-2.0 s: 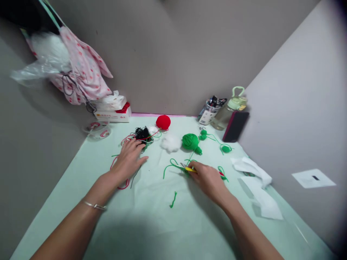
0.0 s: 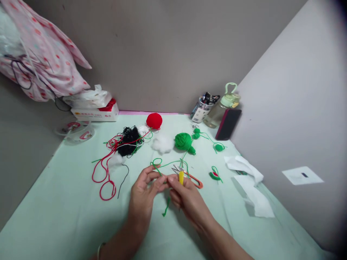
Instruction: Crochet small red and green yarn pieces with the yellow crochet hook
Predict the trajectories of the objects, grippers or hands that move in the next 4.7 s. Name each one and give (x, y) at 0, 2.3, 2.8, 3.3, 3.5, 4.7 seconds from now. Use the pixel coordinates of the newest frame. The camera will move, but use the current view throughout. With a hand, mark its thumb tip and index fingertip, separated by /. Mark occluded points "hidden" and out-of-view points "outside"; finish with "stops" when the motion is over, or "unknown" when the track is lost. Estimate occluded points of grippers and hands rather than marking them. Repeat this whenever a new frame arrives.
yellow crochet hook: (181, 176) (190, 162) (164, 150) (140, 140) (132, 137) (153, 120)
red yarn ball: (154, 121) (154, 121) (154, 121) (154, 121) (154, 121) (149, 126)
red yarn strand: (104, 177) (103, 177) (92, 180) (85, 186) (84, 183) (69, 213)
tangled black yarn: (128, 141) (128, 141) (128, 141) (115, 145) (110, 147) (106, 146)
green yarn strand: (164, 168) (167, 175) (147, 189) stops
orange thread snips: (191, 178) (204, 176) (184, 176) stops
left hand: (164, 173)/(156, 167) (106, 158)/(105, 158) (100, 156)/(101, 159) (105, 153)/(108, 153) (107, 152)/(109, 137) (101, 180)/(103, 195)
right hand: (169, 174)/(163, 181) (181, 161)/(178, 167) unknown

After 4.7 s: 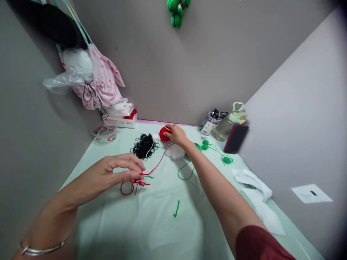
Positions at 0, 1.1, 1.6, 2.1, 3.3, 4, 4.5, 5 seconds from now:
yellow crochet hook: (169, 129) (196, 89) (171, 120) (159, 123) (200, 163) (195, 147) (213, 160) (206, 168)
red yarn ball: (165, 134) (160, 147) stops
red yarn strand: (139, 181) (130, 184) (130, 187) (117, 181) (115, 202) (112, 207) (122, 208) (143, 202)
tangled black yarn: (144, 146) (167, 112) (175, 133) (182, 132) stops
white stuffing wad: (175, 152) (175, 152) (175, 152) (175, 152) (175, 152) (178, 155) (196, 169) (179, 152)
left hand: (141, 170)/(140, 182) (133, 180)/(131, 191) (125, 187)/(120, 199) (99, 171)/(104, 185) (99, 205)/(96, 213) (96, 196)/(98, 211) (120, 194)/(115, 205) (150, 192)/(141, 202)
right hand: (164, 132)/(166, 127) (179, 95)/(180, 95) (168, 125)/(169, 122) (151, 129)/(152, 129) (164, 179)/(165, 175) (177, 153)/(174, 152) (206, 165)/(208, 169) unknown

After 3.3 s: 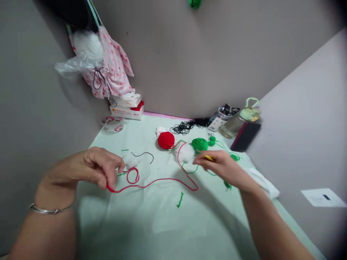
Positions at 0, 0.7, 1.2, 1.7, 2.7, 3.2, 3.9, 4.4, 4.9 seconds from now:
yellow crochet hook: (208, 157) (204, 141) (221, 156) (214, 163) (194, 184) (237, 171) (237, 172) (221, 189) (209, 178)
red yarn strand: (125, 187) (123, 191) (132, 193) (152, 189) (177, 178) (173, 158) (184, 171) (190, 176) (188, 173)
white stuffing wad: (185, 153) (186, 148) (203, 163) (186, 145) (159, 116) stops
left hand: (111, 188)/(107, 196) (108, 180)/(110, 194) (130, 180)/(125, 190) (159, 181)/(150, 189) (179, 150)/(173, 156) (127, 122)/(127, 139) (163, 151)/(157, 152) (193, 168)/(193, 175) (190, 173)/(192, 180)
right hand: (171, 170)/(172, 167) (184, 146)/(181, 145) (213, 160)/(215, 164) unknown

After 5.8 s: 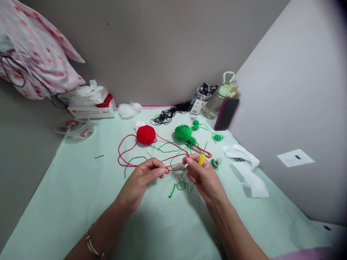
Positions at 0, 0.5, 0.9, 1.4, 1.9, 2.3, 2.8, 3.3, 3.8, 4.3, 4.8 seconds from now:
yellow crochet hook: (202, 160) (189, 168) (188, 174) (198, 164) (192, 167) (186, 172) (194, 169) (206, 169) (208, 178) (199, 190) (209, 174)
red yarn strand: (173, 166) (170, 168) (167, 171) (172, 168) (171, 174) (168, 171) (174, 167) (169, 166) (167, 167) (167, 167) (173, 173)
left hand: (166, 168)/(162, 174) (175, 175)/(171, 179) (166, 161)/(168, 167) (171, 167)/(168, 172) (171, 166)/(172, 171) (172, 169)/(174, 173) (176, 173)/(174, 172) (168, 165)/(165, 169) (168, 165)/(163, 170) (168, 165)/(164, 171) (174, 170)/(172, 178)
right hand: (187, 156)/(187, 162) (172, 168)/(172, 174) (166, 175)/(169, 178) (180, 165)/(180, 168) (173, 168)/(175, 172) (167, 178)/(166, 180) (172, 168)/(175, 172) (202, 156)/(186, 169) (207, 172)/(185, 173) (180, 178)/(173, 176) (198, 167)/(183, 171)

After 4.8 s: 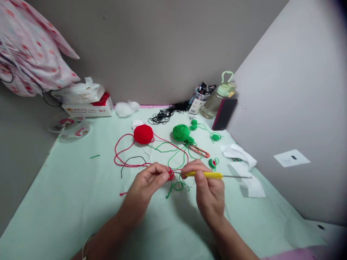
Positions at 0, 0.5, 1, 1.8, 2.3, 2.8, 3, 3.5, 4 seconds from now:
yellow crochet hook: (206, 175) (200, 173) (200, 187) (207, 193) (193, 215) (208, 178) (194, 217) (207, 179) (207, 211)
red yarn strand: (170, 174) (173, 176) (168, 195) (168, 174) (164, 172) (168, 174) (165, 173) (171, 174) (169, 174)
left hand: (171, 170)/(169, 178) (175, 174)/(175, 180) (141, 150)/(148, 168) (178, 180)/(175, 162) (180, 180)/(174, 160) (175, 176)/(171, 158) (178, 178)/(175, 160) (178, 178)/(175, 161) (174, 174)/(172, 158)
right hand: (195, 168)/(180, 172) (182, 172)/(176, 170) (178, 190)/(172, 190) (181, 182)/(173, 180) (178, 187)/(168, 179) (187, 176)/(180, 175) (178, 185)/(169, 179) (186, 175)/(180, 174) (182, 190)/(170, 185)

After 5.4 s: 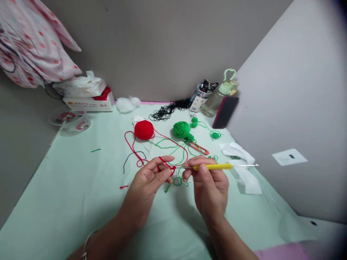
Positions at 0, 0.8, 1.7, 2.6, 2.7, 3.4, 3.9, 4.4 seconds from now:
yellow crochet hook: (214, 167) (196, 200) (221, 178) (213, 170) (212, 168) (207, 169) (210, 167) (208, 165)
left hand: (175, 165)/(174, 159) (178, 174)/(167, 151) (175, 166)/(175, 157) (170, 164)/(170, 155) (170, 164)/(169, 155) (179, 174)/(177, 159) (177, 171)/(173, 153) (172, 170)/(173, 156)
right hand: (200, 165)/(190, 165) (180, 176)/(172, 171) (195, 173)/(186, 171) (194, 166)/(186, 165) (195, 165)/(187, 165) (189, 168)/(181, 167) (193, 165)/(184, 166) (195, 166)/(186, 170)

